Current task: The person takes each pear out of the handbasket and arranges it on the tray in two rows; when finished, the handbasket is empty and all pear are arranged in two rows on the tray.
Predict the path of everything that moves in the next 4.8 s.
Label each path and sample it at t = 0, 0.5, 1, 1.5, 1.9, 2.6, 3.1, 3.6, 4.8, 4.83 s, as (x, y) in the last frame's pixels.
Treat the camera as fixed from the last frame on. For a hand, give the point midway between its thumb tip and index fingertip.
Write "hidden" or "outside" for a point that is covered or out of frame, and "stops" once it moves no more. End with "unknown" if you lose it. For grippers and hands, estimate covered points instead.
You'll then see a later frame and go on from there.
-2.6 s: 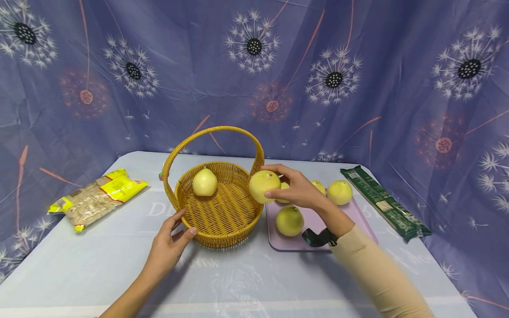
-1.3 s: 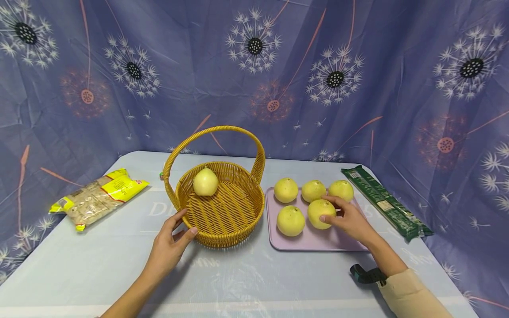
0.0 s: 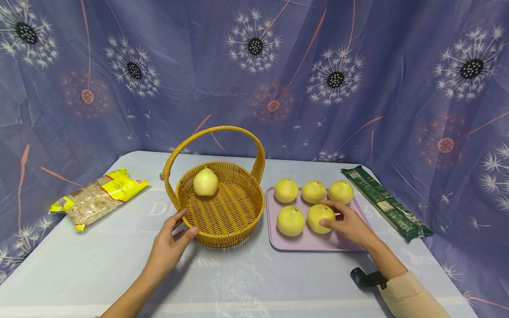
right hand: (322, 213) (322, 214) (323, 215) (323, 215) (324, 211) (286, 197) (226, 173) (200, 158) (204, 177) (204, 177)

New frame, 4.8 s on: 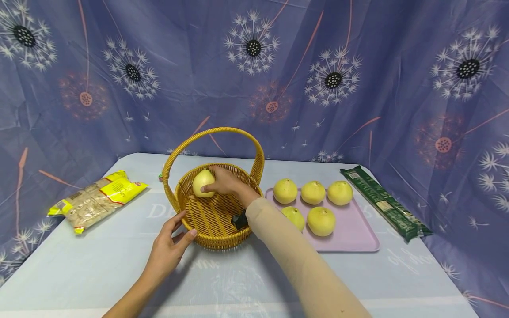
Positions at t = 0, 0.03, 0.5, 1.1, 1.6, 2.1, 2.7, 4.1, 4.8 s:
yellow pear: (204, 184) (204, 184) (203, 186) (198, 195) (199, 201) (199, 203) (199, 204) (196, 189) (199, 182)
right hand: (202, 178) (202, 179) (200, 183) (192, 190) (191, 197) (189, 202) (190, 202) (189, 186) (193, 178)

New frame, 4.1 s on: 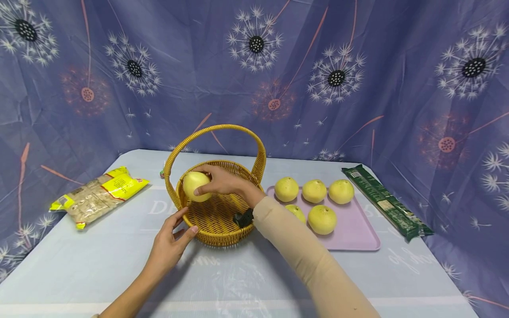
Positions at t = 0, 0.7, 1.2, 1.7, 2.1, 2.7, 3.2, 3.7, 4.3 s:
yellow pear: (197, 186) (200, 179) (206, 178) (218, 179) (235, 179) (277, 184) (315, 186) (340, 194) (354, 205)
right hand: (190, 183) (195, 175) (201, 174) (213, 174) (232, 174) (278, 179) (319, 182) (345, 190) (360, 202)

